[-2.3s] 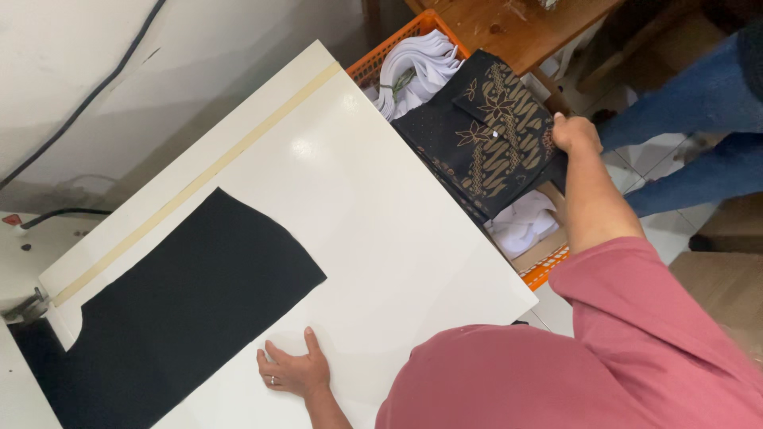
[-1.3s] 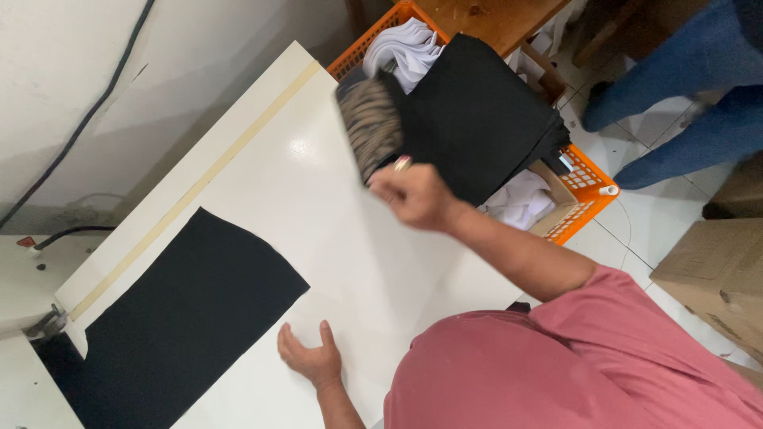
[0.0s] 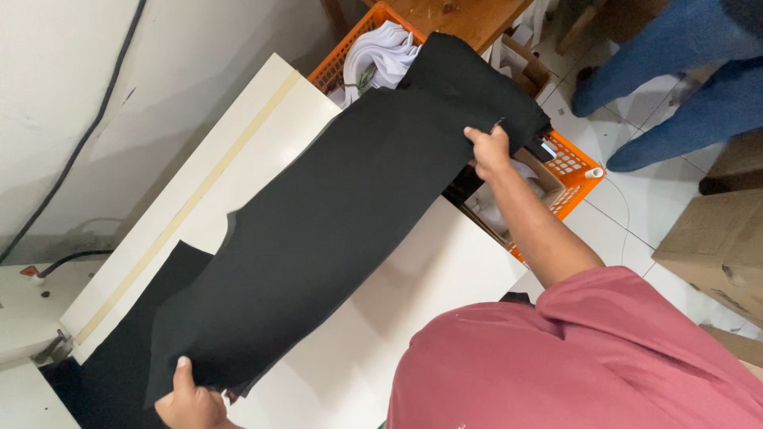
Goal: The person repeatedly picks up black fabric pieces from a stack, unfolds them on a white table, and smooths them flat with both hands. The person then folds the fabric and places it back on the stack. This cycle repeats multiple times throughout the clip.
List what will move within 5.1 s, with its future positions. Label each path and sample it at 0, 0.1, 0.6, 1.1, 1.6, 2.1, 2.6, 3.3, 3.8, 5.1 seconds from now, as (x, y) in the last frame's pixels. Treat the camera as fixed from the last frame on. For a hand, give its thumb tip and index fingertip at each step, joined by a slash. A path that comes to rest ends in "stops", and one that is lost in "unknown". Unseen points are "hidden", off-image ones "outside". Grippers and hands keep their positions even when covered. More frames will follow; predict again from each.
black fabric panel with batik reverse: (328, 232) (323, 246) (324, 260) (322, 259) (328, 269) (320, 267) (316, 277) (323, 275) (319, 276) (322, 282)
black fabric panel with batik reverse: (483, 83) (483, 83) (447, 97) (447, 97) (453, 106) (424, 143) stops
left hand: (192, 365)/(188, 358) (200, 382)/(192, 377) (217, 385)/(209, 380) (219, 384)/(227, 390) (232, 407)/(224, 399) (236, 411)/(234, 408) (219, 421)/(209, 425) (277, 370)/(253, 379) (295, 376)/(272, 385) (295, 361)/(268, 380)
right hand: (467, 128)/(472, 119) (460, 137)/(468, 125) (526, 64)/(526, 65) (492, 92)/(511, 49) (478, 82)/(502, 52) (375, 171)/(380, 149) (382, 161)/(389, 138) (350, 160)/(352, 143) (351, 155)/(349, 151) (396, 232)/(392, 198)

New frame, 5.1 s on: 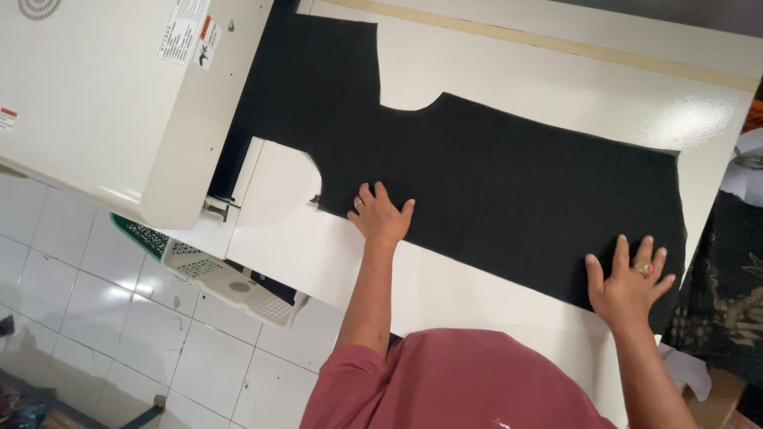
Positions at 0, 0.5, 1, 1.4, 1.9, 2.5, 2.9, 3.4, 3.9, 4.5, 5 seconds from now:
black fabric panel with batik reverse: (501, 200) (498, 194) (498, 188) (493, 186) (491, 187) (488, 188) (483, 185) (480, 185) (468, 184) (463, 180) (460, 177)
left hand: (411, 205)/(377, 185) (411, 207)/(377, 188) (409, 210)/(377, 193) (408, 209)/(377, 191) (405, 209)/(375, 192) (402, 207)/(371, 189) (398, 207)/(367, 189) (394, 205)/(362, 187) (385, 203)/(353, 184) (383, 201)/(350, 184) (390, 197)/(359, 179)
right hand: (590, 259)/(624, 238) (597, 279)/(638, 263) (596, 275)/(636, 258) (594, 271)/(635, 255) (594, 271)/(634, 255) (592, 272)/(632, 253) (589, 274)/(627, 253) (582, 276)/(620, 255) (569, 279)/(604, 257) stops

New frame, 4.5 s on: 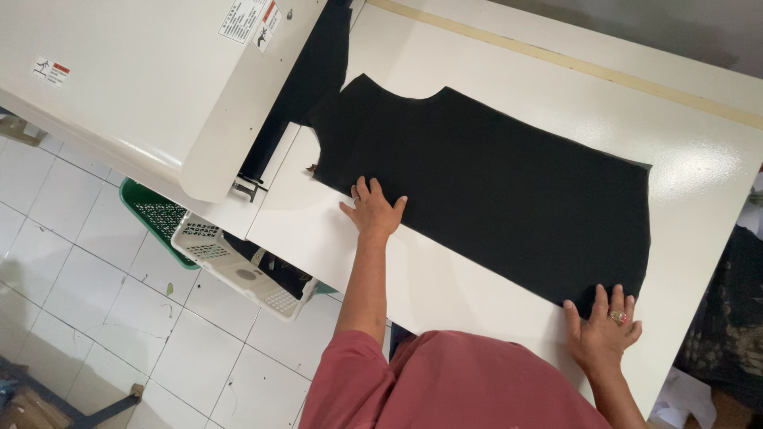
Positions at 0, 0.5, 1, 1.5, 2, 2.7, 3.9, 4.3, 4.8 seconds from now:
black fabric panel with batik reverse: (483, 194) (478, 186) (479, 180) (471, 174) (467, 171) (455, 158) (446, 130) (445, 123) (445, 122)
left hand: (403, 202)/(374, 180) (411, 199)/(383, 178) (409, 195)/(380, 172) (402, 189)/(373, 166) (398, 184)/(369, 162) (388, 172)/(358, 152) (377, 157)/(345, 135) (373, 152)/(342, 130) (415, 162)/(385, 135)
right hand: (569, 307)/(602, 291) (572, 308)/(605, 293) (569, 308)/(599, 292) (561, 303)/(592, 286) (557, 300)/(586, 282) (545, 291)/(571, 270) (531, 279)/(553, 257) (527, 275)/(549, 252) (560, 284)/(589, 263)

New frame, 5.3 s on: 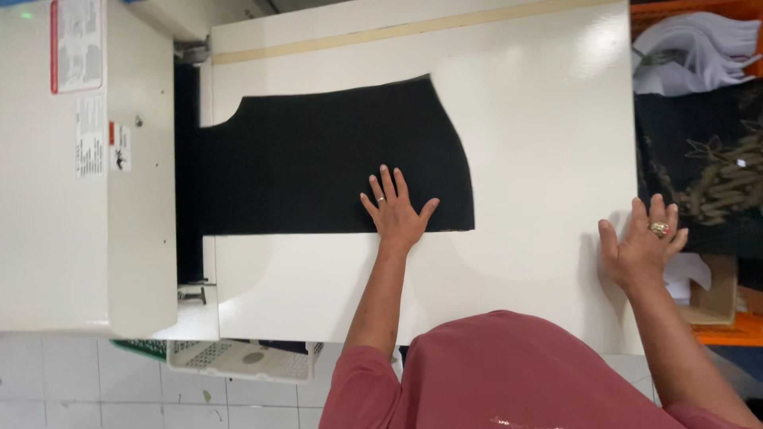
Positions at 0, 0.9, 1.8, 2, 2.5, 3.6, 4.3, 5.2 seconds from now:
black fabric panel with batik reverse: (322, 161) (252, 141) stops
black fabric panel with batik reverse: (703, 167) (748, 182) (555, 202) (536, 198) (533, 199) (526, 192) (524, 205) (442, 203)
left hand: (437, 200)/(395, 170) (418, 238)/(383, 215) (455, 218)/(452, 210) (452, 209)/(450, 200) (433, 217)/(415, 197) (438, 239)/(421, 220) (399, 221)/(393, 214) (271, 233)/(270, 229)
right hand: (603, 225)/(639, 202) (687, 208)/(688, 210) (474, 260)/(477, 253) (533, 233)/(538, 227) (611, 197)/(630, 188) (604, 195)/(613, 190) (514, 215)/(516, 208) (619, 205)/(637, 199)

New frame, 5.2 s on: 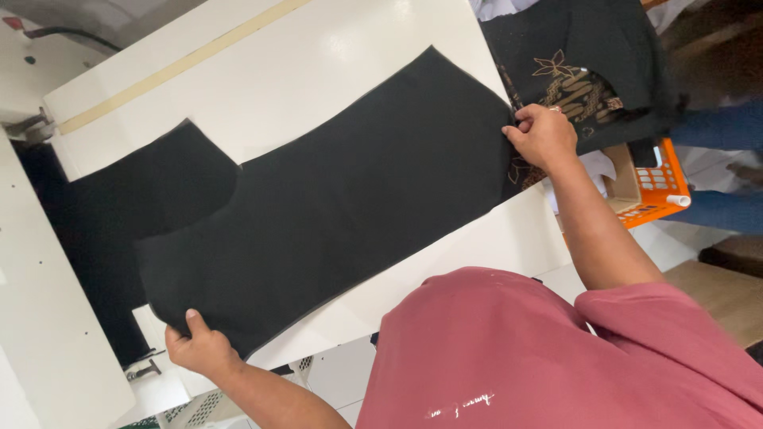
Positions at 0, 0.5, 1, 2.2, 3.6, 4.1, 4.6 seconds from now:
black fabric panel with batik reverse: (340, 209) (344, 201) (342, 209) (362, 207) (370, 204) (372, 201) (369, 198)
left hand: (191, 311)/(189, 308) (201, 305)/(198, 301) (199, 307)/(197, 306) (215, 308)/(187, 316) (279, 306)/(248, 319) (302, 295)/(266, 306) (299, 286)/(265, 296)
right hand: (506, 132)/(519, 119) (502, 119)/(513, 114) (521, 164)/(547, 157) (470, 132)/(482, 107) (485, 106)/(502, 97) (493, 102)/(510, 92) (493, 103)/(510, 92)

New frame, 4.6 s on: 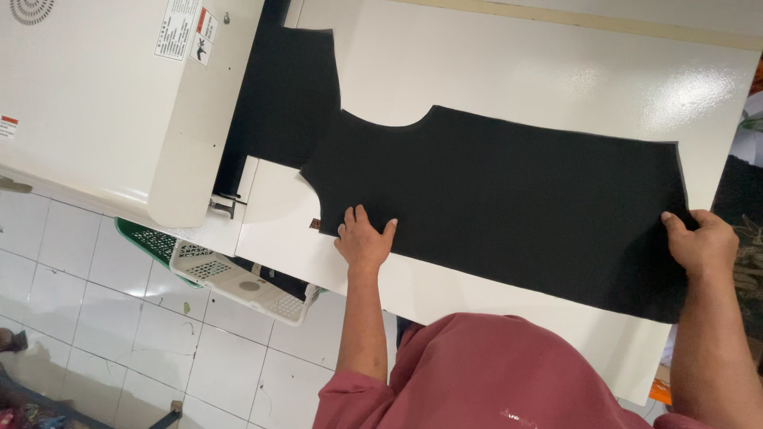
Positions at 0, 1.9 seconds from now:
left hand: (393, 224)/(359, 209) (409, 212)/(375, 190)
right hand: (668, 217)/(690, 220) (690, 212)/(716, 209)

